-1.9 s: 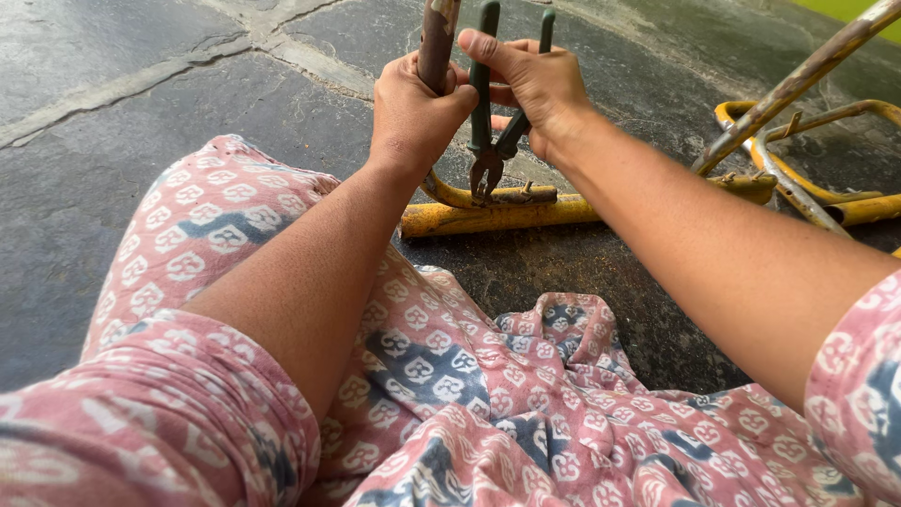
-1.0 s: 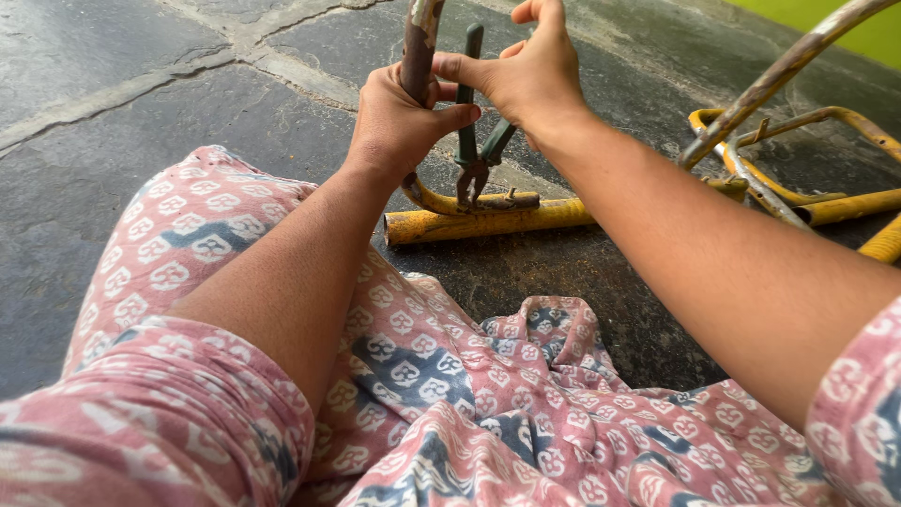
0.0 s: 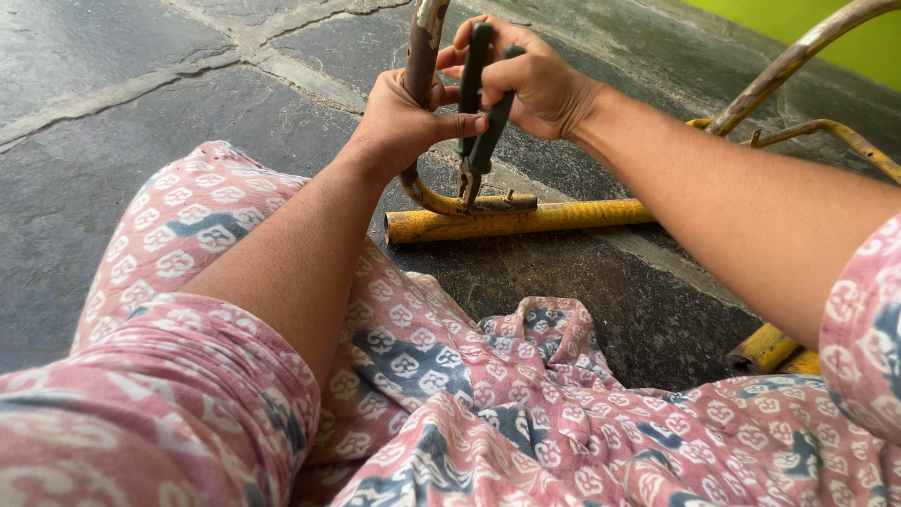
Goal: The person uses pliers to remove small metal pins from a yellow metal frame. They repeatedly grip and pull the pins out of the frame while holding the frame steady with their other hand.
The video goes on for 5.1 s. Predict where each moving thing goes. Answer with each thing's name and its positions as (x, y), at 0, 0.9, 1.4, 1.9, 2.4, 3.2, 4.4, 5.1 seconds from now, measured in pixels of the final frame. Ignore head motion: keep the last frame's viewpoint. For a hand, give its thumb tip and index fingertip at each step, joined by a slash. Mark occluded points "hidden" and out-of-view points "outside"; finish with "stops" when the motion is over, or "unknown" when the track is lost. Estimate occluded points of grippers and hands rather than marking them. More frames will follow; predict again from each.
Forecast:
green-handled pliers: (479, 132) (480, 134) (480, 133) (478, 132) (480, 128) (478, 131) (489, 136) (540, 313)
left hand: (484, 127)/(470, 83) (480, 125)/(458, 98) (482, 121)/(454, 97) (481, 118)/(450, 102) (479, 114)/(455, 95) (460, 106)/(460, 90) (429, 107)/(452, 90) (433, 104)/(453, 95)
right hand: (493, 95)/(461, 50) (504, 65)/(508, 75) (498, 55)/(544, 21) (460, 59)/(536, 35) (475, 91)/(488, 51) (483, 55)/(506, 51) (527, 98)/(501, 91) (478, 237)/(483, 228)

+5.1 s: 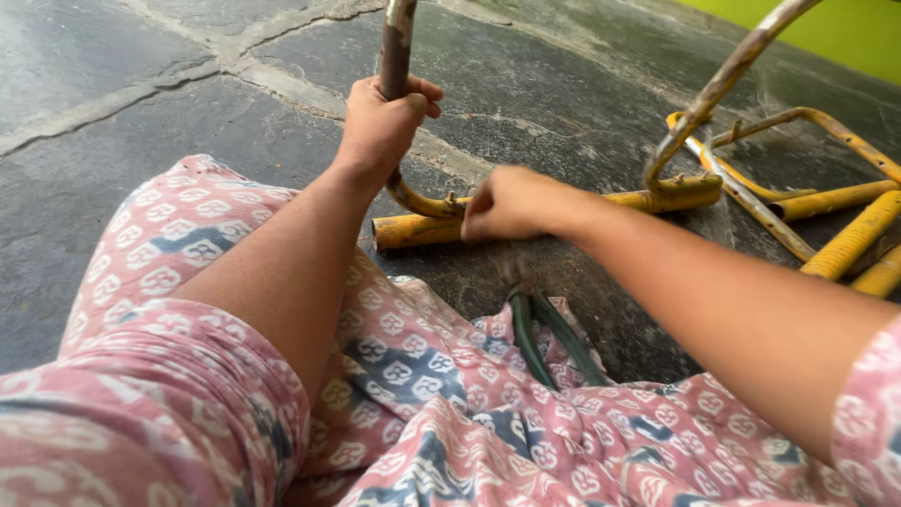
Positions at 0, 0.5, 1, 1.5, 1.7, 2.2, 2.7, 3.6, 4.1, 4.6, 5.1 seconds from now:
left hand: (413, 106)/(432, 97) (418, 106)/(435, 97) (418, 105)/(437, 96) (418, 105)/(438, 95) (419, 105)/(439, 95) (417, 105)/(435, 95) (419, 106)/(437, 98) (423, 110)/(441, 114) stops
right hand: (465, 237)/(470, 228) (467, 207)/(446, 199) (481, 197)/(440, 172) (450, 207)/(459, 199) (456, 206)/(445, 196) (446, 206)/(458, 204) (452, 205)/(437, 195) (448, 204)/(468, 197) (462, 192)/(444, 197) (458, 207)/(450, 198) (456, 206)/(464, 198)

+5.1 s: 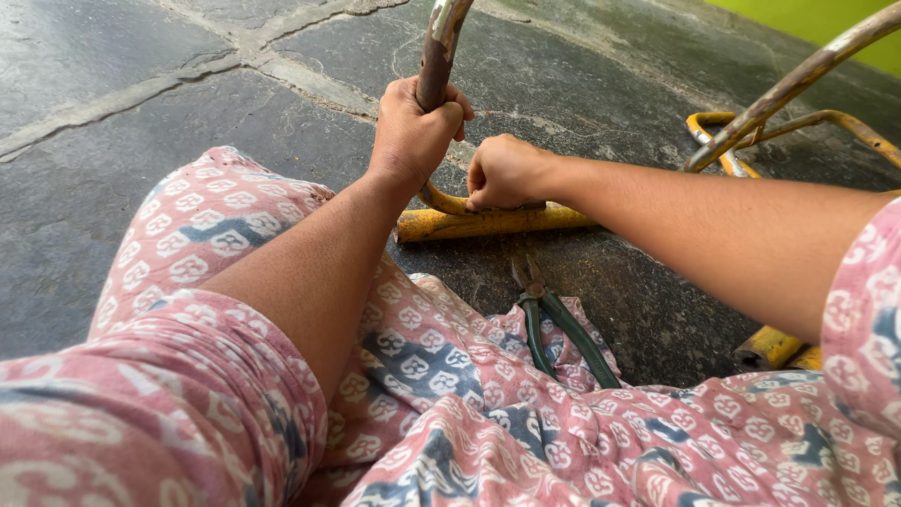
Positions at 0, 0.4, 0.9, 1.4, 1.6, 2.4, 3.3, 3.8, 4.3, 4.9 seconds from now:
right hand: (475, 206)/(482, 198) (464, 197)/(499, 202) (474, 201)/(490, 197) (476, 206)/(489, 198) (478, 205)/(502, 201) (481, 212)/(481, 202) stops

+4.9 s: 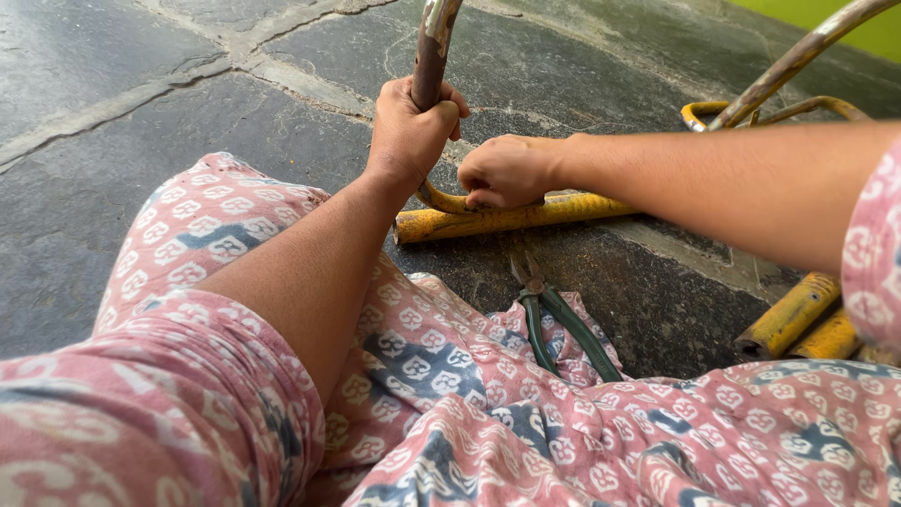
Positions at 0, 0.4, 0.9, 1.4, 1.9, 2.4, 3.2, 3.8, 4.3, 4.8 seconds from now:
right hand: (472, 208)/(482, 195) (481, 203)/(463, 189) (465, 206)/(482, 201) (477, 211)/(470, 201) (472, 201)/(492, 197) (470, 200)/(487, 195) (475, 204)/(493, 192) (470, 206)/(494, 203) (475, 201)/(505, 193) (468, 200)/(493, 200)

